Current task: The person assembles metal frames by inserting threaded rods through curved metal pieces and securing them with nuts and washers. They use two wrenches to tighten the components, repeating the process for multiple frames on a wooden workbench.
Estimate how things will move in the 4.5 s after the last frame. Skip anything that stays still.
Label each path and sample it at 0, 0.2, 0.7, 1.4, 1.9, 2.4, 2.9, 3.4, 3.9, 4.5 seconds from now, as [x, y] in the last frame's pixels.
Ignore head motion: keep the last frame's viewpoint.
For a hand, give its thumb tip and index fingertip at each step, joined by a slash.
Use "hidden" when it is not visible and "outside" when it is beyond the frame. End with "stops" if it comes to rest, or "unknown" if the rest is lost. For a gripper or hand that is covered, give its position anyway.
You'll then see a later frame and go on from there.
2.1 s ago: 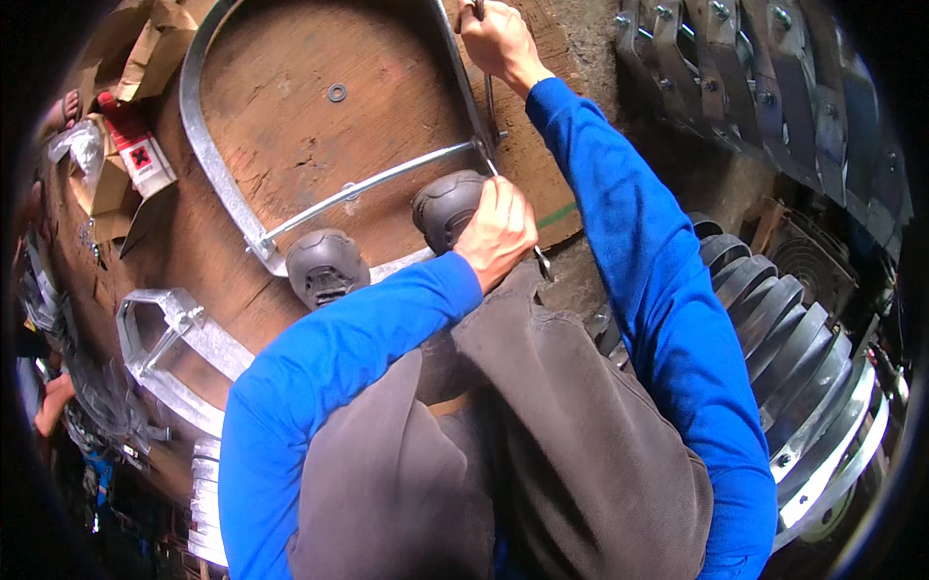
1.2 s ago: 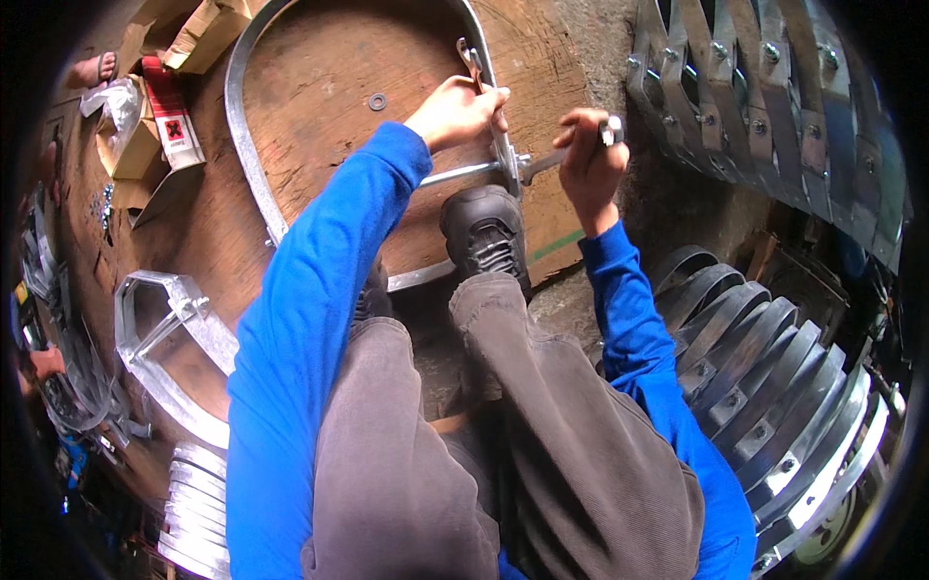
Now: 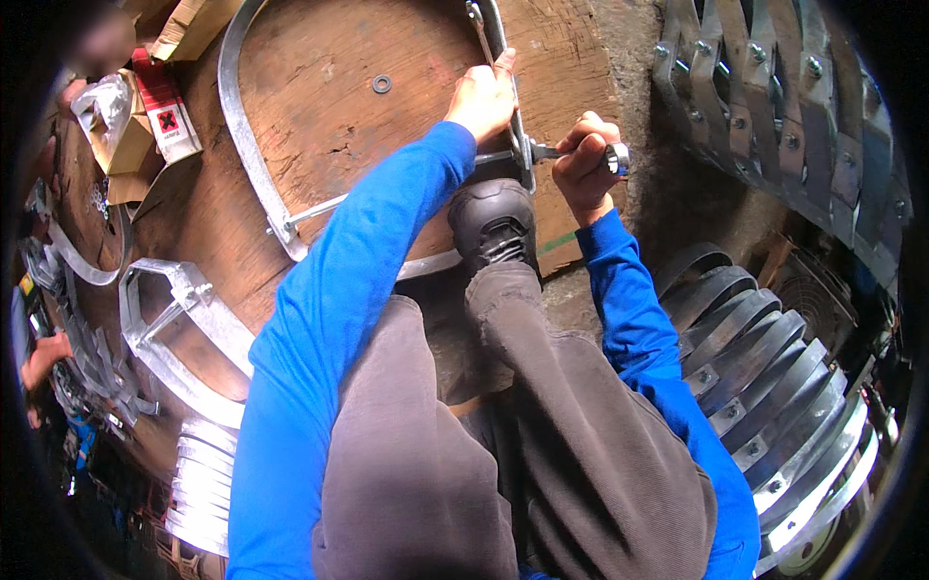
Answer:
combination wrench with ring end: [578, 155] [576, 153] [574, 152] [589, 151] [595, 160] [605, 169] [350, 231] [308, 269] [324, 282] [289, 157]
double open-end wrench: [498, 80] [490, 82] [474, 72] [536, 148] [559, 190] [501, 112] [204, 235] [225, 197] [252, 161] [262, 275]
left hand: [512, 54]/[511, 103] [495, 46]/[508, 105] [472, 27]/[485, 75] [551, 171]/[537, 154] [547, 203]/[542, 200] [525, 97]/[520, 137] [193, 199]/[214, 234] [223, 166]/[234, 204] [247, 132]/[267, 173] [257, 244]/[276, 254]
right hand: [586, 132]/[573, 147] [588, 129]/[577, 136] [584, 131]/[576, 133] [599, 129]/[581, 133] [608, 146]/[585, 143] [653, 153]/[629, 155] [341, 245]/[350, 236] [320, 311]/[310, 290] [340, 313]/[326, 304] [265, 135]/[282, 153]

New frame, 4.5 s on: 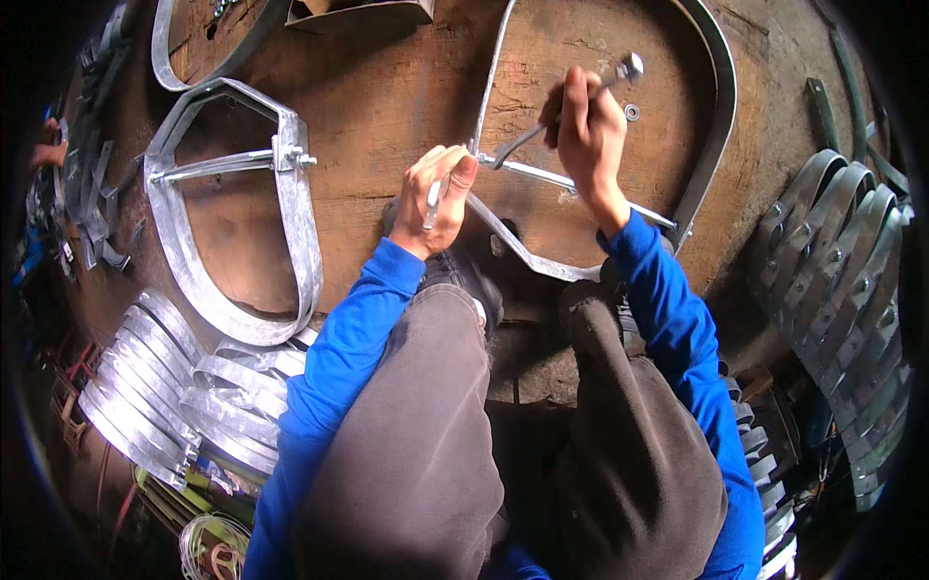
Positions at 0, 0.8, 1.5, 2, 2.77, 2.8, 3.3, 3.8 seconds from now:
combination wrench with ring end: [563, 113] [532, 92] [516, 84] [490, 235] [478, 227] [478, 226] [484, 221] [504, 195]
double open-end wrench: [441, 191] [427, 198] [431, 195] [431, 202] [423, 201] [422, 202] [435, 181] [444, 177]
right hand: [565, 79]/[551, 102] [546, 51]/[530, 79] [519, 59]/[525, 67] [477, 246]/[475, 232] [465, 244]/[470, 236] [465, 244]/[468, 233] [463, 255]/[449, 240] [469, 190]/[468, 187]

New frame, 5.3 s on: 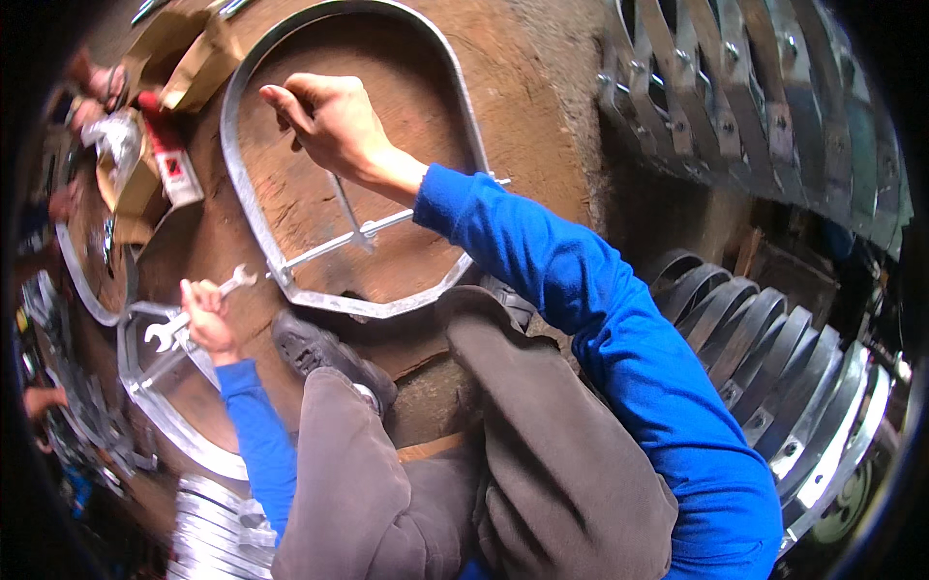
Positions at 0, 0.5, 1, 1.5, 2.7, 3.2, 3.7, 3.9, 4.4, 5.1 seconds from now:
galvanized loop frame with cross rod: [356, 162] [356, 162] [361, 149] [75, 238] [319, 534] [258, 494] stops
galvanized loop frame with cross rod: [189, 389] [189, 389] [189, 389] [189, 389] [189, 389] [189, 389] [198, 379] [140, 363] [109, 427] [382, 209]
combination wrench with ring end: [334, 177] [315, 102] stops
double open-end wrench: [200, 309] [334, 134] stops
left hand: [184, 282]/[201, 308] [338, 184]/[324, 188] [353, 254]/[319, 262] [215, 447]/[184, 453] [352, 559]/[367, 550] [297, 514]/[296, 512] [265, 402]/[257, 406] [116, 436]/[119, 444] unknown
right hand: [268, 102]/[289, 122] [439, 203]/[439, 179] [440, 217]/[464, 205] [273, 246]/[297, 205] [305, 546]/[284, 533] [235, 541]/[216, 530] outside [715, 553]/[720, 537] [734, 539]/[748, 509] [744, 528]/[748, 495]

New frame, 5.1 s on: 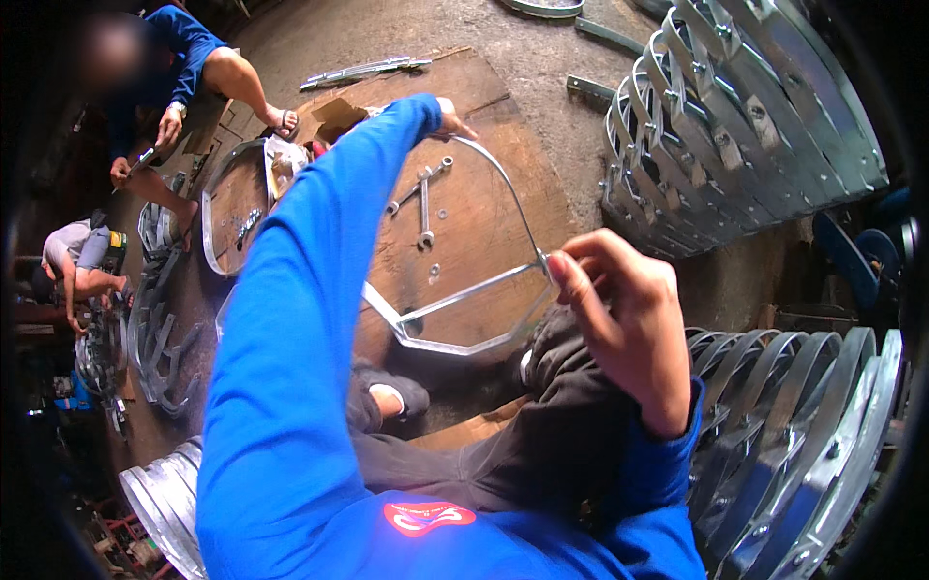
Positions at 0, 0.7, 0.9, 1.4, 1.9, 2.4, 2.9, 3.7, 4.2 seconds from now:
galvanized loop frame with cross rod: [443, 246] [444, 233] [434, 230] [423, 231] stops
left hand: [479, 140]/[440, 142] [481, 318]/[479, 314] [453, 319]/[453, 320] [260, 166]/[253, 162] [355, 305]/[359, 311] [356, 319]/[354, 307] [354, 306]/[358, 310] [353, 311]/[358, 325] [356, 314]/[361, 321]
right hand: [558, 264]/[572, 265] [583, 240]/[587, 251] [601, 257]/[604, 266] [616, 215]/[608, 220] [523, 256]/[521, 253] [523, 250]/[527, 265] stops

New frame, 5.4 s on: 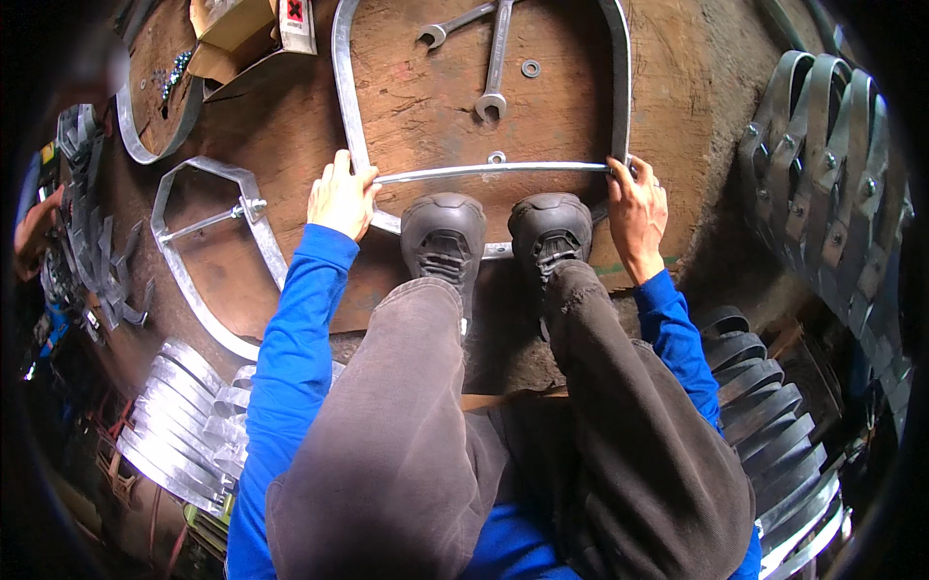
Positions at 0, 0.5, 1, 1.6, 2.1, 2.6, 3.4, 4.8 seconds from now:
combination wrench with ring end: [467, 16] [467, 16] [467, 16] [507, 3] [492, 10] [546, 80] [616, 112] [601, 247]
double open-end wrench: [498, 55] [498, 55] [498, 55] [498, 55] [572, 68] [706, 223] [657, 230] [632, 105]
left hand: [376, 189]/[373, 176] [380, 191]/[370, 174] [373, 196]/[368, 176] [485, 10]/[465, 3] [475, 28]/[457, 18] [575, 101]/[563, 88] [628, 128]/[622, 135] [601, 252]/[602, 245]
right hand: [614, 181]/[614, 161] [620, 172]/[618, 160] [614, 181]/[613, 165] [486, 45]/[523, 49] [564, 59]/[566, 67] [710, 218]/[703, 209] [647, 218]/[652, 206] [636, 71]/[644, 72]

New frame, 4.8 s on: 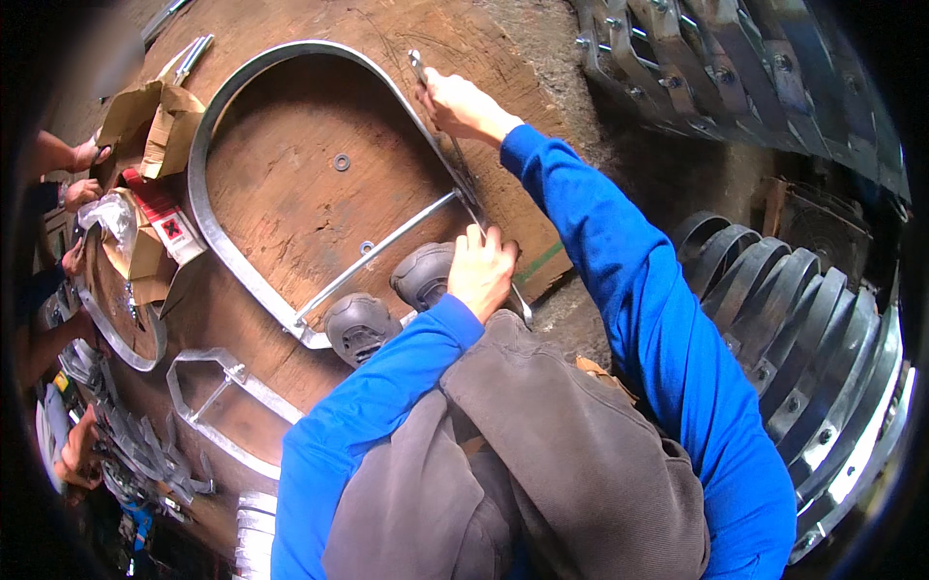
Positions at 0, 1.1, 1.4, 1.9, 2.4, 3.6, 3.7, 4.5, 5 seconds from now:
combination wrench with ring end: [496, 261] [511, 238] [514, 233] [510, 253] [506, 258] [503, 249] [502, 249] [385, 299] [234, 333]
double open-end wrench: [443, 119] [414, 214] [467, 173] [523, 186] [496, 168] [452, 119] [457, 116] [517, 137] [272, 343]
left hand: [504, 262]/[501, 256] [524, 231]/[525, 213] [524, 225]/[519, 210] [522, 253]/[507, 249] [513, 258]/[507, 251] [524, 254]/[510, 249] [520, 253]/[506, 249] [382, 271]/[383, 262] [222, 311]/[243, 307]
right hand: [424, 87]/[434, 81] [410, 219]/[401, 208] [442, 146]/[456, 157] [536, 164]/[530, 192] [482, 147]/[487, 174] [414, 68]/[428, 88] [428, 60]/[439, 89] [651, 89]/[577, 99] [269, 363]/[290, 336]

